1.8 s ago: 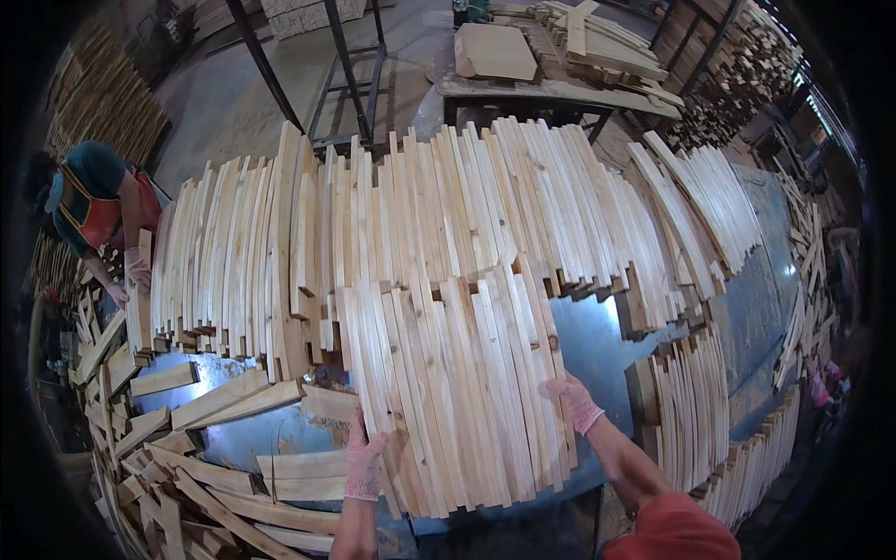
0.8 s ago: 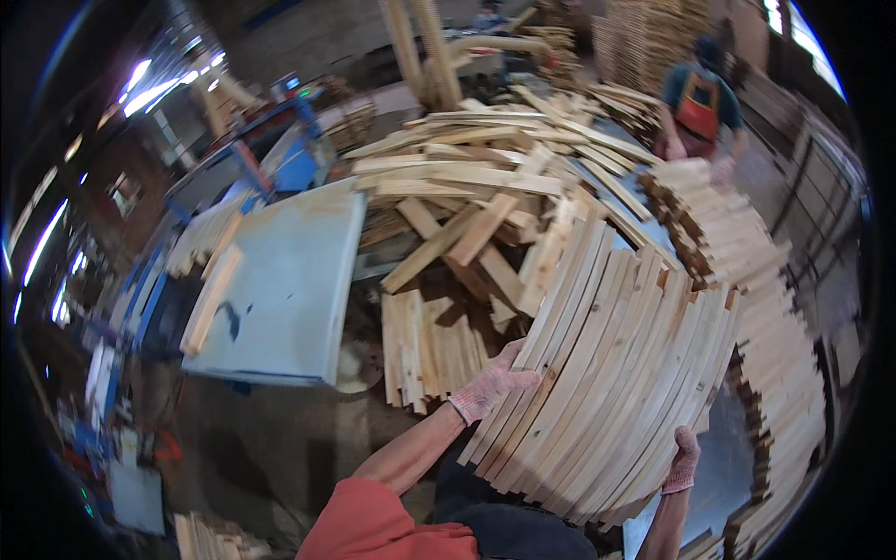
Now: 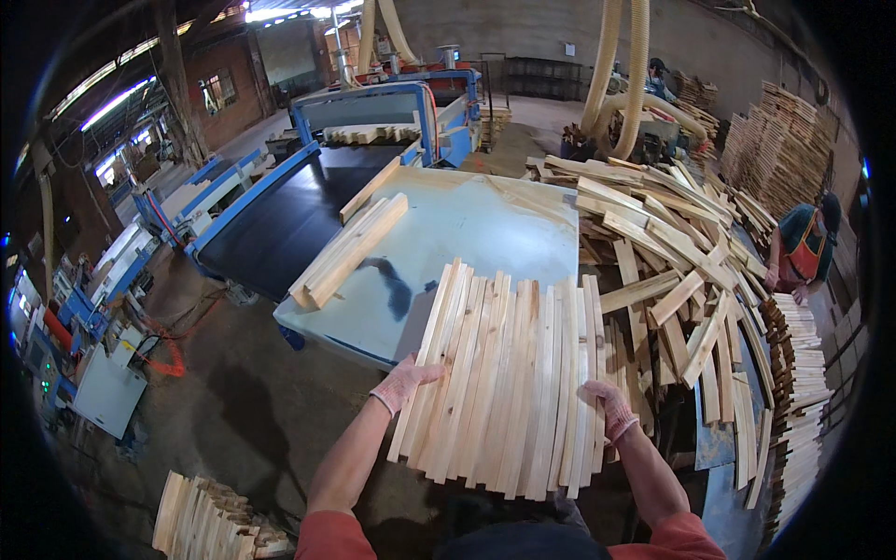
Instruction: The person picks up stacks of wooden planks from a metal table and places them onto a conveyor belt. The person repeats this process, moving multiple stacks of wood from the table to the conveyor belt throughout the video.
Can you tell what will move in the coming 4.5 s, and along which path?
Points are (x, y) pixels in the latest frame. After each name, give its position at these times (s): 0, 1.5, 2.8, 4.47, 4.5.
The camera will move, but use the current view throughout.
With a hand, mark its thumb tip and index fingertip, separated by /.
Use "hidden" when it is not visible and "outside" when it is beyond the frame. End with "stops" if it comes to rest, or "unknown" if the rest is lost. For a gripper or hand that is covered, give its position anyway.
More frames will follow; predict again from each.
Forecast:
stack of knotty wooden planks: (504, 381) (357, 246) (264, 194) hidden hidden
small bundle of wooden planks: (350, 252) (301, 218) (233, 178) hidden hidden
left hand: (447, 368)/(447, 352) (254, 254)/(262, 251) (236, 214)/(248, 214) (495, 501)/(502, 495) (496, 508)/(501, 502)
right hand: (593, 385)/(586, 387) (412, 253)/(415, 259) (252, 247)/(262, 252) outside outside

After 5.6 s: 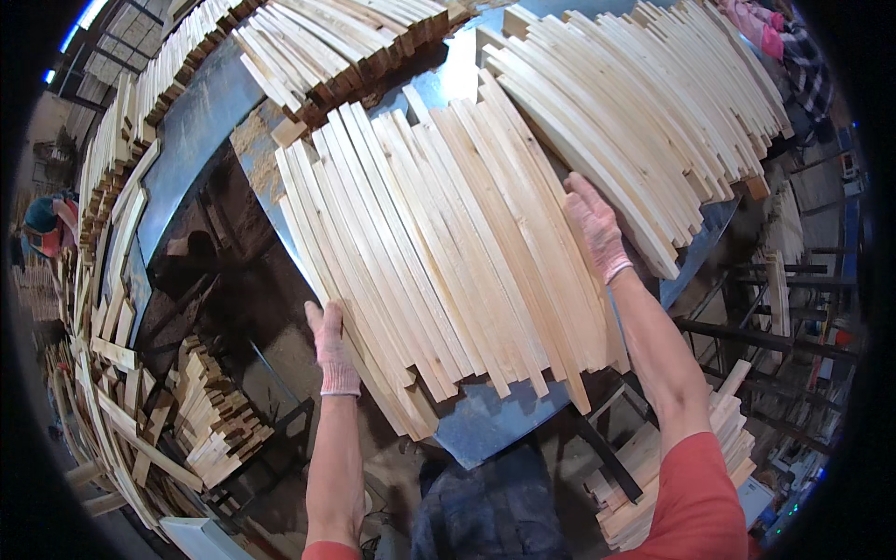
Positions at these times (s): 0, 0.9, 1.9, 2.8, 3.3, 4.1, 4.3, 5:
stack of pale wooden planks: (448, 259) (450, 385) outside outside outside outside outside outside
small bundle of reddish planks: (553, 238) (540, 367) outside outside outside outside outside outside
left hand: (332, 304)/(311, 299) (385, 467)/(385, 435) outside outside outside outside outside outside
right hand: (576, 198)/(577, 180) (566, 369)/(551, 346) (313, 557)/(322, 557) outside outside outside outside outside

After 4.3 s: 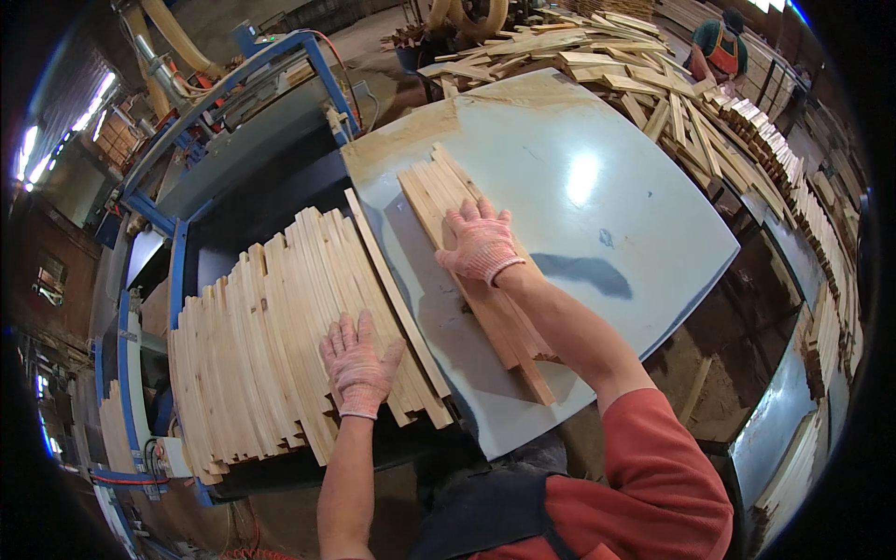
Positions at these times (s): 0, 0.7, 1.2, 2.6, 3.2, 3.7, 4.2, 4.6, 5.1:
stack of knotty wooden planks: (235, 361) (259, 368) (250, 364) hidden hidden hidden hidden hidden hidden
stack of pale wooden planks: (350, 322) (382, 302) (382, 302) (382, 302) hidden hidden hidden hidden hidden
small bundle of wooden planks: (192, 389) (209, 395) (208, 389) hidden hidden hidden hidden hidden hidden
small bundle of reddish planks: (476, 266) (521, 248) (513, 251) (440, 236) hidden hidden hidden hidden hidden
left hand: (400, 342)/(361, 312) (231, 421)/(201, 421) (191, 445)/(166, 442) (476, 435)/(472, 431) (561, 349)/(549, 355) (647, 298)/(632, 301) (662, 266)/(654, 268) (699, 233)/(697, 237) (764, 204)/(757, 207)
right hand: (447, 254)/(458, 211) (442, 284)/(449, 256) (473, 287)/(466, 249) (577, 462)/(578, 460) (627, 435)/(623, 437) (655, 421)/(651, 423) (689, 384)/(686, 389) (757, 297)/(752, 305) (771, 265)/(770, 266)

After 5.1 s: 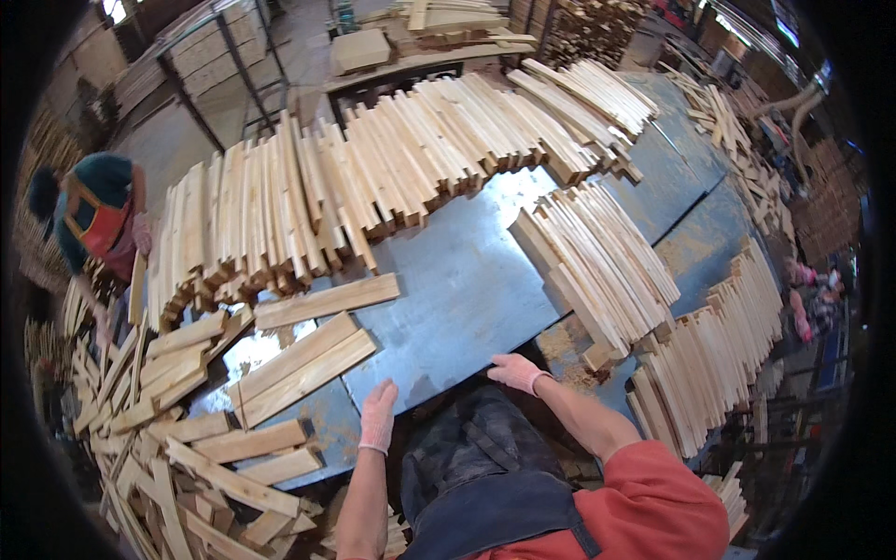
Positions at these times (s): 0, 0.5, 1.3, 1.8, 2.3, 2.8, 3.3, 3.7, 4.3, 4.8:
stack of uneven wooden planks: (396, 161) (396, 161) (403, 176) (399, 171) (402, 175) (407, 181) (421, 231) (433, 271) (434, 289) (439, 271)
single loose wooden plank: (328, 301) (322, 307) (307, 353) (309, 328) stops
left hand: (394, 386)/(392, 381) (383, 279)/(350, 279) (390, 391)/(357, 364) (377, 263)/(357, 274) (377, 268)/(362, 276) (374, 272)/(359, 272) (384, 346)/(368, 343) (407, 402)/(389, 401) (377, 314)/(352, 320) (363, 313)/(339, 313)
right hand: (498, 376)/(496, 374) (478, 216)/(492, 200) (480, 183)/(488, 180) (490, 185)/(496, 186) (496, 196)/(503, 196) (497, 200)/(503, 200) (521, 253)/(528, 258) (543, 322)/(549, 312) (511, 204)/(519, 190) (509, 214)/(520, 204)

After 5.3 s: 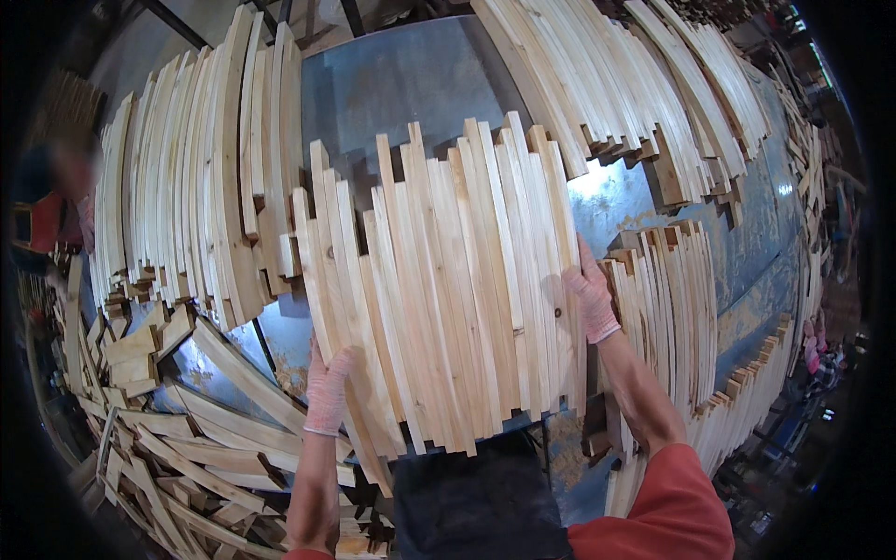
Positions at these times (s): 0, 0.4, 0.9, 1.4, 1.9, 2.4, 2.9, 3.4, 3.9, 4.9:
stack of uneven wooden planks: (445, 291) (453, 315) (464, 377) (354, 559) outside outside outside outside outside outside
left hand: (347, 351)/(321, 331) (359, 370)/(353, 347) (376, 454)/(367, 420) outside outside outside outside outside outside outside
right hand: (567, 268)/(577, 238) (569, 298)/(562, 285) (609, 338)/(605, 331) (505, 502)/(519, 480) outside outside outside outside outside outside

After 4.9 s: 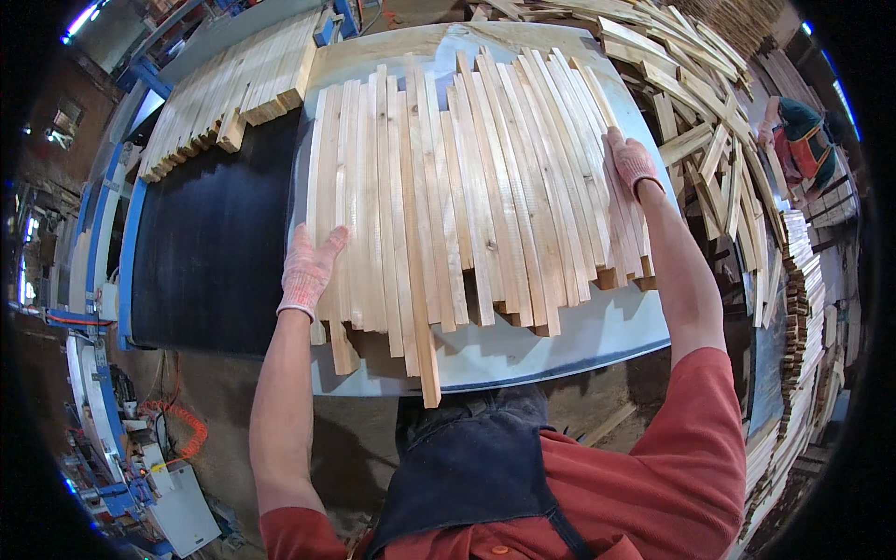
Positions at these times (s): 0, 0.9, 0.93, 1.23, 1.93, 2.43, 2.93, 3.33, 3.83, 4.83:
stack of uneven wooden planks: (511, 196) (508, 196) (506, 193) (514, 198) (516, 198) (503, 194) (469, 199) (298, 257) (183, 266) hidden
small bundle of reddish planks: (347, 210) (356, 214) (360, 213) (363, 212) (365, 213) (355, 212) (318, 213) (198, 258) (135, 271) hidden
left hand: (346, 229)/(323, 227) (357, 246)/(327, 245) (360, 245)/(328, 244) (364, 248)/(330, 244) (363, 252)/(331, 248) (359, 251)/(309, 220) (314, 241)/(279, 209) (198, 281)/(186, 260) (148, 270)/(134, 267) (266, 212)/(287, 184)
right hand: (611, 129)/(625, 150) (627, 139)/(638, 156) (632, 141)/(644, 156) (640, 141)/(652, 159) (645, 146)/(656, 161) (649, 149)/(661, 177) (649, 159)/(658, 189) (476, 204)/(495, 235) (223, 241)/(244, 250) (340, 365)/(332, 353)

